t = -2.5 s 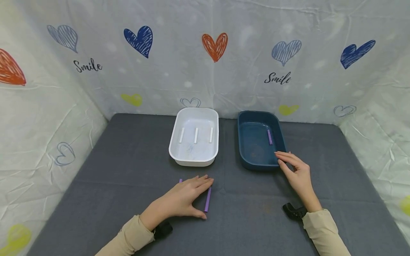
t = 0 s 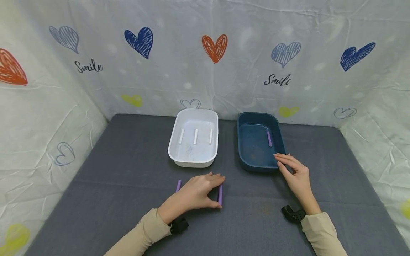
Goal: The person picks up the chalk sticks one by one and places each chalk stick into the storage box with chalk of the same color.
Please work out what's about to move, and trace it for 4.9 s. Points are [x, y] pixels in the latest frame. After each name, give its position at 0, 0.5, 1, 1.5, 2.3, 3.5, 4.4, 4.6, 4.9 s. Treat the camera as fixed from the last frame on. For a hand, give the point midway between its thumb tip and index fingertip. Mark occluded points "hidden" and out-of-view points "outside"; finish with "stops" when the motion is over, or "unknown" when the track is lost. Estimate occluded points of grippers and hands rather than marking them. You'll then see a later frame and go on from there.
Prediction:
purple chalk stick: [220, 195] [226, 191] [236, 182] [248, 166] [258, 147] [269, 132] [264, 138] [263, 140] [260, 141]
left hand: [211, 190] [216, 186] [225, 178] [236, 164] [247, 145] [257, 129] [253, 137] [251, 139] [248, 143]

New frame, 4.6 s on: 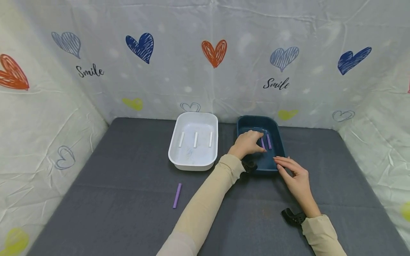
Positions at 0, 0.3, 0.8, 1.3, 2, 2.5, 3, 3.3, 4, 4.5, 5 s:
left hand: [251, 142] [247, 146] [246, 147] [246, 146] [253, 136] [251, 133] [244, 137] [238, 141] [218, 142] [205, 155] [192, 175]

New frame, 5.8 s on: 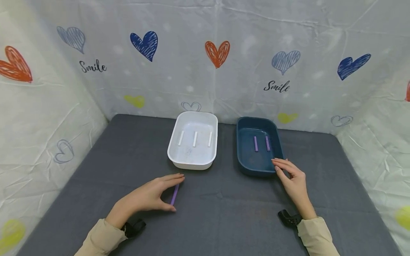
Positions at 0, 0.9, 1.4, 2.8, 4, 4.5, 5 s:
purple chalk stick: [175, 194] [174, 195] hidden [189, 193] [207, 187] [216, 182] [227, 176]

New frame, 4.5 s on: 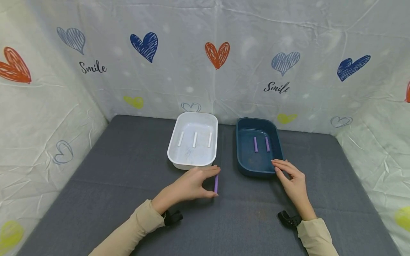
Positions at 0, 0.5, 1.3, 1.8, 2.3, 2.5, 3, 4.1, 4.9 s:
purple chalk stick: [217, 183] [227, 177] [240, 155] [244, 148] [250, 142] [250, 140] hidden hidden hidden
left hand: [207, 180] [218, 173] [231, 154] [234, 147] [239, 142] [240, 141] [240, 139] [234, 144] [233, 144]

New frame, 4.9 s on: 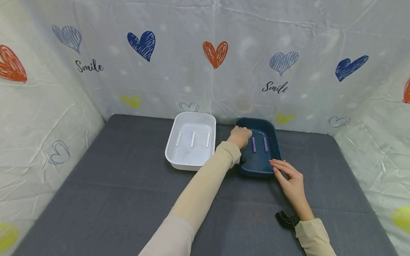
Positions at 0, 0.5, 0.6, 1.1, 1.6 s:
left hand: [232, 144] [232, 143] [232, 143] [232, 139] [232, 135]

